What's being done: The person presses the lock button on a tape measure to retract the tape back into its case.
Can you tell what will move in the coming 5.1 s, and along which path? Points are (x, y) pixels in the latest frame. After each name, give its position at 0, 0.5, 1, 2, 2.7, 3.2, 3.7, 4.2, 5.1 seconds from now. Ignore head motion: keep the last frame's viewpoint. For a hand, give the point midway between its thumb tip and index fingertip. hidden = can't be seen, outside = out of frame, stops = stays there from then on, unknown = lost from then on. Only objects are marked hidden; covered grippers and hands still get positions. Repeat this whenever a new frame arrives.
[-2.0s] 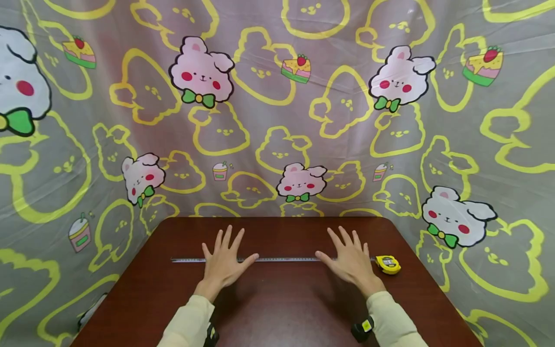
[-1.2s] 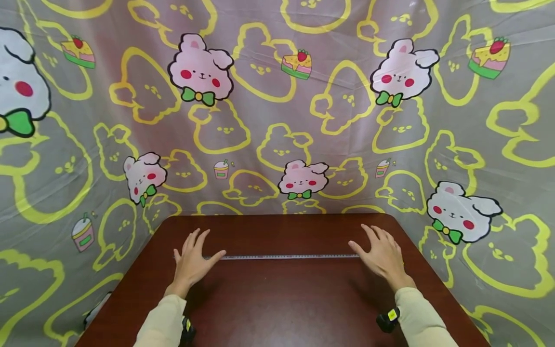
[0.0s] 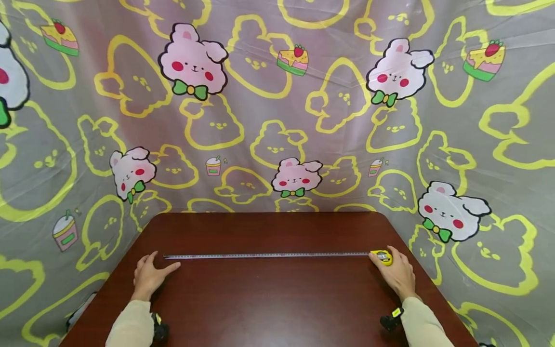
yellow tape measure: (382, 257) (380, 258) (381, 257) (389, 251) (396, 240) (395, 235) (394, 231) (393, 232) (389, 232)
left hand: (165, 258) (169, 259) (168, 260) (162, 248) (157, 237) (153, 234) (154, 233) (154, 231) (159, 232)
right hand: (383, 252) (378, 256) (378, 256) (388, 248) (393, 235) (394, 230) (396, 227) (395, 228) (389, 229)

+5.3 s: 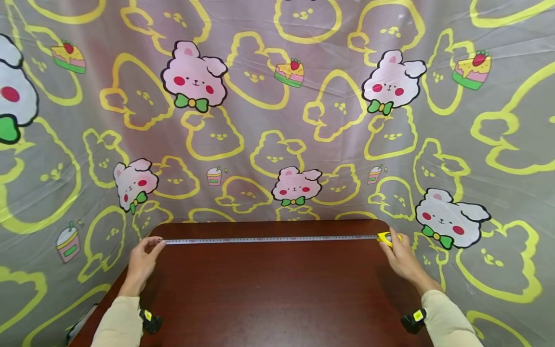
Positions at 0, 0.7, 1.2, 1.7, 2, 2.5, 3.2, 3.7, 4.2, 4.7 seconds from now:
yellow tape measure: (386, 238) (384, 239) (383, 240) (380, 242) (377, 242) (373, 242) (371, 241) (368, 242) (364, 244) (363, 244)
left hand: (160, 241) (166, 242) (169, 242) (173, 242) (175, 242) (178, 242) (182, 242) (184, 242) stops
right hand: (388, 235) (385, 235) (384, 236) (380, 238) (376, 239) (372, 240) (370, 240) (365, 241) (362, 242) (361, 243)

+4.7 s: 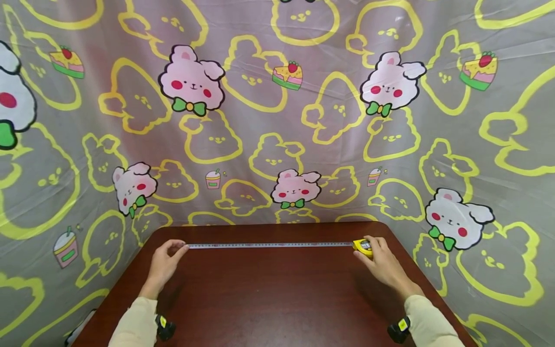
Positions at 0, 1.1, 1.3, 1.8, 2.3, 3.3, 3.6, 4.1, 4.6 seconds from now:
yellow tape measure: (362, 248) (360, 249) (359, 249) (355, 249) (352, 251) (346, 252) (343, 252) (340, 253) (337, 253)
left hand: (185, 246) (188, 248) (188, 248) (193, 249) (196, 250) (204, 250) (207, 252) (214, 253) (217, 252)
right hand: (361, 246) (356, 247) (355, 247) (351, 249) (348, 251) (342, 251) (339, 251) (336, 253) (333, 253)

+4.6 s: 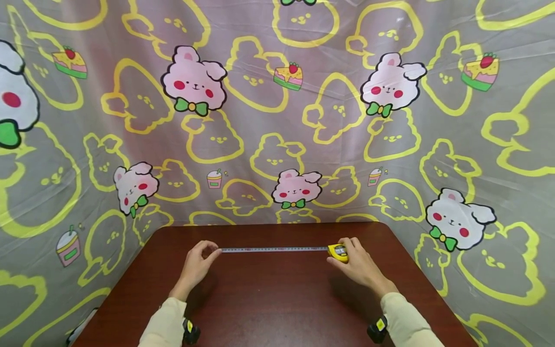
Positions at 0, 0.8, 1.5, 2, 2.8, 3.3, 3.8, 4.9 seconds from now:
yellow tape measure: (338, 253) (334, 253) (333, 255) (329, 256) (327, 257) (326, 257) (323, 257) (317, 258)
left hand: (218, 251) (222, 252) (227, 253) (229, 255) (232, 256) (235, 256) (236, 257) (241, 258)
right hand: (334, 253) (330, 253) (328, 256) (324, 257) (323, 257) (321, 258) (320, 258) (313, 259)

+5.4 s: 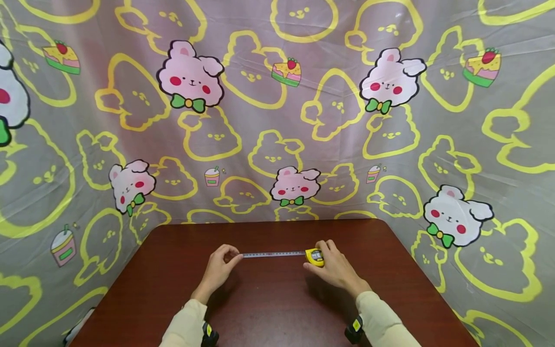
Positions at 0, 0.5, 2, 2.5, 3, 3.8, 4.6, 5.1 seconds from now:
yellow tape measure: (315, 256) (311, 258) (305, 257) (303, 257) (301, 257) (298, 257) (294, 257) (293, 258)
left hand: (239, 256) (242, 257) (250, 256) (253, 255) (256, 255) (261, 255) (268, 254) (271, 255)
right hand: (310, 258) (306, 259) (300, 258) (298, 258) (296, 258) (293, 258) (289, 259) (288, 259)

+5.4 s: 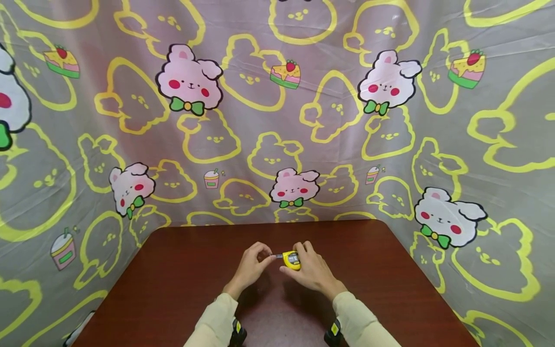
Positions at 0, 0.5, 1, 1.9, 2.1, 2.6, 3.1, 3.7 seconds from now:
yellow tape measure: (291, 259) (289, 260) (288, 260) (290, 265) (293, 268) (296, 273) stops
right hand: (287, 261) (284, 261) (283, 261) (286, 265) (288, 268) (292, 275) stops

